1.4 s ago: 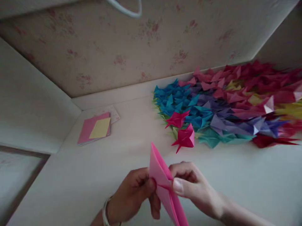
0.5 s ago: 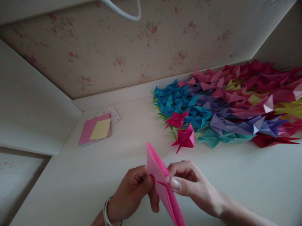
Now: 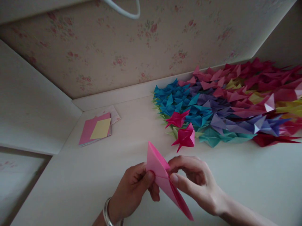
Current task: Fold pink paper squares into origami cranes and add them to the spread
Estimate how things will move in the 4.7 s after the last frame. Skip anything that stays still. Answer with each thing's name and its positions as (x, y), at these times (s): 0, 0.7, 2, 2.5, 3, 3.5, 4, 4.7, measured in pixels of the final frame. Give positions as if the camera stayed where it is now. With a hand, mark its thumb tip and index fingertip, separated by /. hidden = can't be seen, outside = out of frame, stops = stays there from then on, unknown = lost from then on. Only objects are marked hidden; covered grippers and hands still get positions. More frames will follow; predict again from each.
light pink folded origami paper: (163, 176) (158, 166) (160, 172) (160, 173) (159, 175) (163, 182) (162, 175) (161, 168)
left hand: (155, 171)/(160, 181) (147, 158)/(150, 161) (151, 160)/(153, 158) (154, 159)/(157, 155) (150, 159)/(152, 168) (155, 165)/(157, 176) (152, 162)/(154, 175) (151, 175)/(151, 156)
right hand: (168, 175)/(166, 178) (167, 166)/(162, 148) (173, 148)/(163, 145) (160, 159)/(156, 161) (160, 156)/(159, 163) (159, 160)/(160, 172) (161, 154)/(161, 163) (165, 150)/(159, 148)

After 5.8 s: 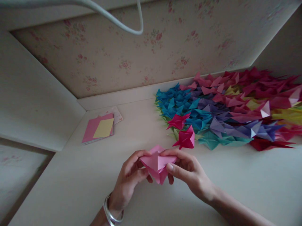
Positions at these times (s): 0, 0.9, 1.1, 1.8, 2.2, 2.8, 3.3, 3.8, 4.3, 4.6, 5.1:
light pink folded origami paper: (158, 165) (154, 160) (154, 160) (154, 165) (157, 165) (158, 168) (160, 167) (161, 165) (161, 163) (163, 161) (166, 161)
left hand: (150, 167)/(151, 155) (152, 167)/(159, 160) (152, 168)/(159, 159) (155, 170)/(160, 166) (157, 166)/(162, 169) (158, 167)/(162, 172) (159, 166)/(162, 174) (156, 165)/(158, 152) (155, 164)/(157, 150) (153, 161)/(156, 149) (156, 165)/(157, 164)
right hand: (166, 165)/(159, 158) (165, 170)/(156, 162) (166, 167)/(157, 161) (161, 170)/(157, 167) (162, 161)/(160, 168) (162, 159)/(159, 167) (165, 156)/(162, 163) (165, 155)/(166, 160) (167, 154)/(165, 156) (169, 151)/(167, 154) (170, 148)/(169, 154)

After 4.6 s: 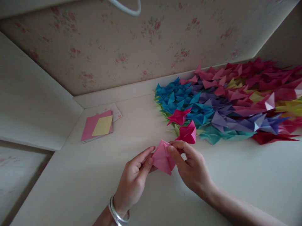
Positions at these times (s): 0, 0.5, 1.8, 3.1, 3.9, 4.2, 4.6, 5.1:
light pink folded origami paper: (163, 158) (167, 157) (162, 174) (162, 174) (163, 175) (162, 171) (164, 175) (166, 183)
left hand: (154, 157)/(157, 146) (157, 162)/(158, 160) (154, 159)/(159, 159) (153, 157)/(157, 154) (157, 160)/(161, 161) (154, 158)/(158, 158) (156, 159)/(159, 167) (161, 163)/(160, 172)
right hand: (170, 147)/(168, 150) (171, 144)/(170, 150) (161, 160)/(160, 160) (163, 156)/(159, 163) (161, 156)/(158, 155) (159, 160)/(160, 168) (161, 155)/(165, 169) (161, 156)/(168, 172)

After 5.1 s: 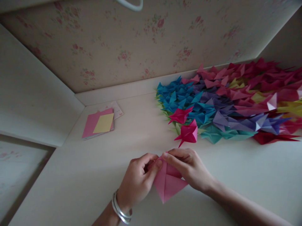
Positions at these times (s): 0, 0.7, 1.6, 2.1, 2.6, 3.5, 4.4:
light pink folded origami paper: (168, 180) (163, 167) (159, 160) (152, 147) (157, 150) (159, 163) (159, 164)
left hand: (162, 161)/(161, 170) (151, 153)/(154, 161) (145, 152)/(148, 156) (143, 149)/(144, 149) (149, 153)/(148, 146) (148, 168)/(156, 165) (165, 182)/(164, 169)
right hand: (162, 154)/(170, 169) (157, 166)/(163, 164) (155, 173)/(157, 166) (160, 154)/(159, 152) (166, 150)/(164, 151) (165, 169)/(160, 155) (167, 177)/(164, 169)

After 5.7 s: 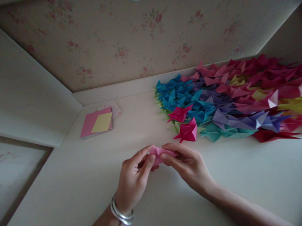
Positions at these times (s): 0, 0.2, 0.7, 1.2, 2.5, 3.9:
light pink folded origami paper: (159, 155) (157, 155) (155, 162) (154, 162) (156, 162) (156, 157)
left hand: (154, 157)/(157, 148) (154, 156)/(156, 145) (153, 156)/(156, 152) (151, 155)/(153, 153) (150, 153)/(152, 151) (148, 151)/(148, 149)
right hand: (161, 156)/(161, 153) (162, 157)/(156, 153) (159, 160)/(152, 156) (159, 157)/(153, 154) (160, 151)/(157, 154) (153, 166)/(153, 176)

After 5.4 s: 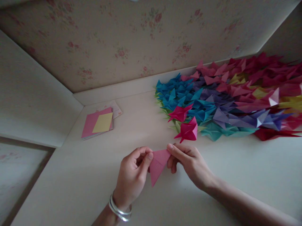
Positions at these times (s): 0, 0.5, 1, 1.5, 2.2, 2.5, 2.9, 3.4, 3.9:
light pink folded origami paper: (158, 164) (159, 163) (156, 159) (156, 155) (161, 146) (163, 152) (161, 149) (161, 152) (162, 151)
left hand: (153, 153)/(153, 156) (152, 153)/(152, 154) (149, 149)/(150, 151) (148, 151)/(146, 144) (153, 153)/(155, 150) (151, 153)/(154, 151) (150, 150)/(154, 151) (147, 147)/(150, 151) (161, 163)/(162, 148)
right hand: (166, 143)/(168, 166) (155, 161)/(157, 180) (150, 169)/(153, 180) (165, 148)/(163, 140) (173, 149)/(172, 139) (174, 148)/(171, 140) (168, 147)/(164, 142) (162, 163)/(160, 141) (167, 146)/(165, 144)

